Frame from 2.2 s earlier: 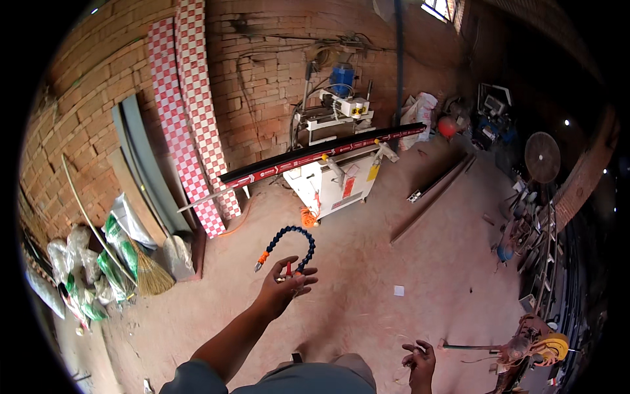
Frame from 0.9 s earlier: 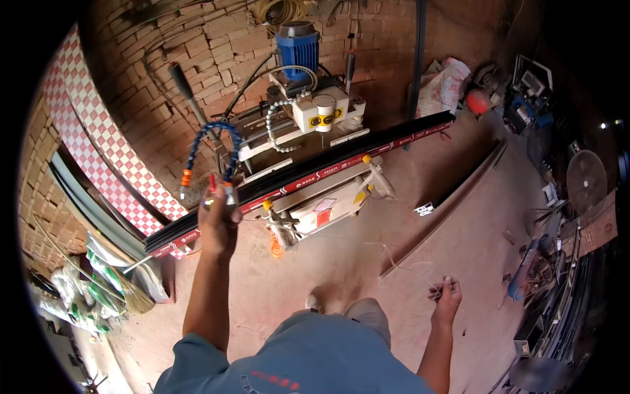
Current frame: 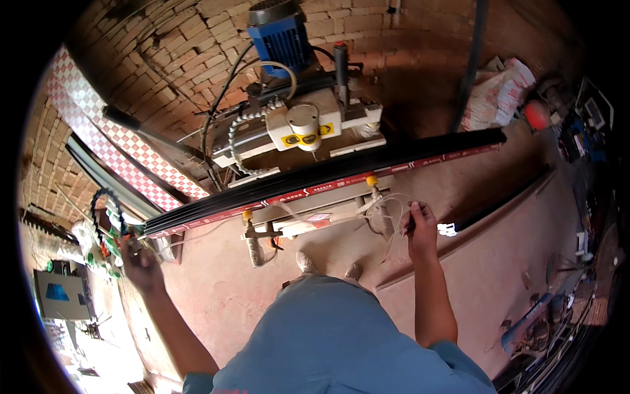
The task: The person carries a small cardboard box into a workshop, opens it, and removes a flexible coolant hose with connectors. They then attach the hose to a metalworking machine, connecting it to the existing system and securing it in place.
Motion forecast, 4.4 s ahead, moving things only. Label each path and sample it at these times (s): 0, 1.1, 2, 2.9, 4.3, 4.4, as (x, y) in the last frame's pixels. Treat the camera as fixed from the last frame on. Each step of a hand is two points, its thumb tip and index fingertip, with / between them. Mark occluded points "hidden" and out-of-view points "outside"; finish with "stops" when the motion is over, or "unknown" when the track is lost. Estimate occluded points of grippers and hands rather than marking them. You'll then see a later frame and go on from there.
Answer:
blue segmented coolant hose with orange nozzle: (106, 192) (273, 165) (258, 160) (254, 168) (168, 181) (168, 183)
thin clear plastic tube: (379, 209) (302, 182) (278, 197) (289, 212) (291, 212) (287, 200)
left hand: (121, 244)/(126, 233) (281, 224)/(282, 213) (281, 225)/(275, 218) (275, 239)/(267, 231) (190, 237)/(186, 230) (189, 239)/(186, 232)
right hand: (416, 203)/(410, 205) (329, 179)/(323, 183) (285, 251)/(283, 255) (317, 214)/(304, 215) (419, 166)/(413, 160) (411, 170)/(404, 163)

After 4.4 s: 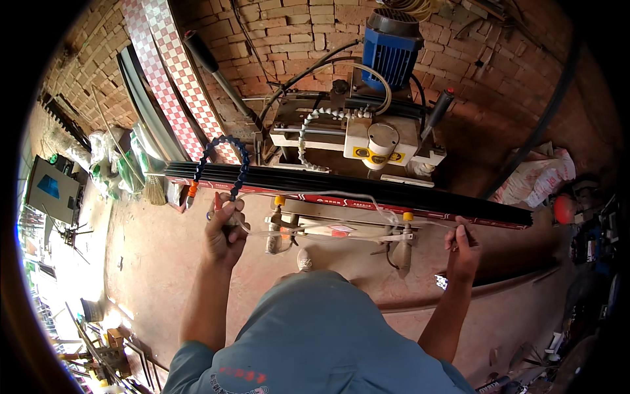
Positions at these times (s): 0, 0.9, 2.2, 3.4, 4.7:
blue segmented coolant hose with orange nozzle: (229, 141) (275, 151) (306, 159) (91, 215) (120, 325)
thin clear plastic tube: (349, 212) (367, 205) (353, 245) (268, 276) (165, 290)
left hand: (229, 208)/(227, 198) (270, 224)/(266, 213) (283, 234)/(284, 220) (106, 260)/(102, 248) (129, 339)/(129, 336)
right hand: (459, 228)/(456, 219) (449, 252)/(444, 237) (420, 253)/(418, 247) (451, 255)/(450, 255) (282, 207)/(284, 198)

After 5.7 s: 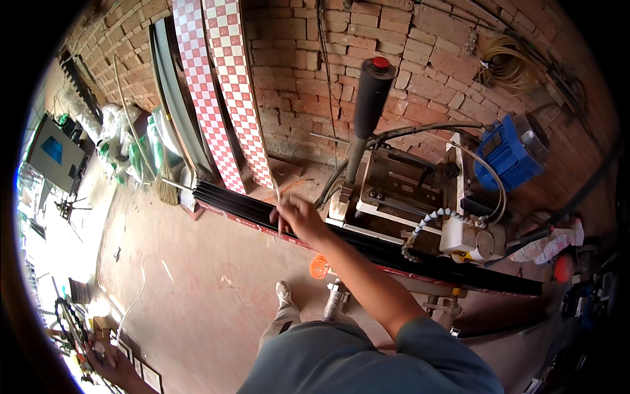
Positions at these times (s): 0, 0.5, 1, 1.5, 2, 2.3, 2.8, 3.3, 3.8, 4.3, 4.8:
blue segmented coolant hose with orange nozzle: (71, 313) (164, 103) (293, 32) (346, 3) (363, 43) (345, 120) (332, 134) (386, 98) (435, 121) (433, 82) (499, 133)
thin clear plastic tube: (162, 264) (189, 185) (260, 139) (332, 120) hidden hidden hidden (312, 105) (345, 112) (381, 121) (370, 104)
left hand: (88, 346)/(87, 335) (174, 159)/(179, 147) (286, 88)/(290, 77) (334, 58)/(341, 49) (344, 81)/(353, 72) (329, 130)/(335, 120) (327, 142)/(332, 131) (368, 112)/(372, 93) (407, 135)/(419, 121) (385, 145)/(395, 125) (342, 101)/(342, 110)
right hand: (280, 203)/(277, 203) (302, 249)/(302, 237) (410, 302)/(409, 292) (437, 260)/(434, 251) (400, 255)/(405, 247) (383, 267)/(389, 259) (309, 225)/(317, 214) (449, 176)/(434, 171) (439, 90)/(424, 105) (451, 80)/(441, 97) (518, 129)/(506, 143)

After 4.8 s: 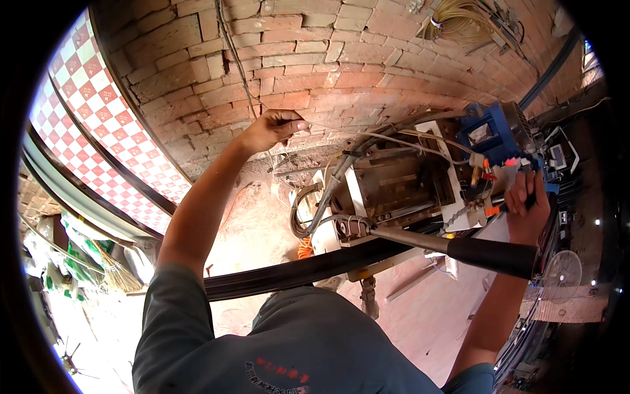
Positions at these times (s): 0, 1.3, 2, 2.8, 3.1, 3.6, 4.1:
blue segmented coolant hose with orange nozzle: (524, 172) (518, 212) (512, 215) (505, 223) (500, 231) (472, 228) (447, 213)
thin clear plastic tube: (369, 136) (347, 154) (353, 153) (355, 155) (363, 157) (375, 157) (386, 164)
left hand: (307, 124)/(306, 133) (256, 153)/(251, 160) (282, 135)/(266, 153) (267, 185)/(260, 188) (273, 183)/(268, 187) (277, 185)/(274, 181) (312, 195)/(311, 194)
right hand: (540, 171)/(532, 188) (538, 225)/(527, 207) (534, 235)/(514, 207) (523, 245)/(500, 248) (512, 257)/(494, 254) (470, 254)/(451, 250) (448, 238)/(428, 239)

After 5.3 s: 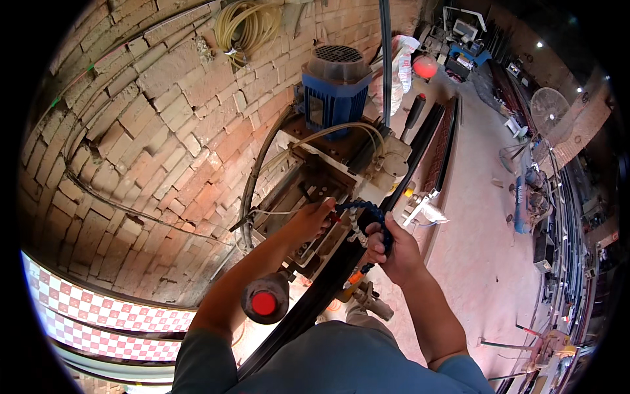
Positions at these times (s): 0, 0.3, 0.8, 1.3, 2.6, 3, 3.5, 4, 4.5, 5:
blue segmented coolant hose with orange nozzle: (374, 212) (373, 189) (369, 175) (370, 178) (371, 180) (365, 181) (364, 181) (365, 194) (354, 201) (359, 194)
left hand: (331, 198)/(332, 219) (341, 182)/(339, 204) (338, 177)/(343, 198) (341, 181)/(344, 196) (352, 197)/(338, 189) (349, 197)/(336, 192) (343, 200)/(333, 189) (331, 203)/(329, 186) (337, 202)/(333, 191) (341, 201)/(333, 190)
right hand: (390, 211)/(369, 229) (387, 194)/(371, 214) (382, 169)/(371, 188) (381, 174)/(372, 190) (379, 176)/(368, 191) (373, 175)/(363, 190) (374, 179)/(367, 194) (377, 238)/(382, 219) (373, 224)/(373, 210) (373, 211)/(376, 197)

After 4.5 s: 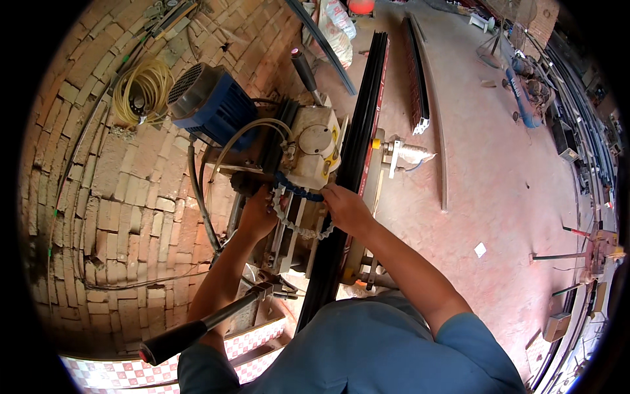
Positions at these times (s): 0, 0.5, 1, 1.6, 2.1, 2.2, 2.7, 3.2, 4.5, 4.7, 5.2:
blue segmented coolant hose with orange nozzle: (300, 192) (293, 188) (281, 217) (285, 200) (294, 184) (294, 184) (296, 181) (297, 188) (316, 209) (312, 213) (303, 211)
white segmented coolant hose: (285, 222) (285, 222) (285, 222) (285, 222) (285, 222) (285, 222) (285, 222) (285, 222) (320, 197) (318, 183) (270, 137)
left hand: (284, 201)/(277, 193) (286, 199)/(275, 192) (276, 212)/(275, 194) (284, 198)/(274, 185) (289, 195)/(275, 185) (288, 195)/(275, 186) (288, 195)/(274, 190) (288, 195)/(272, 186) (307, 216)/(297, 203) (308, 219)/(300, 207) (281, 173)/(276, 167)
right hand: (331, 206)/(322, 193) (304, 206)/(304, 187) (303, 233)/(299, 223) (302, 219)/(298, 203) (307, 202)/(306, 187) (307, 202)/(306, 186) (315, 201)/(315, 191) (328, 210)/(326, 201) (354, 196)/(350, 185) (345, 167)/(346, 153) (271, 127)/(279, 119)

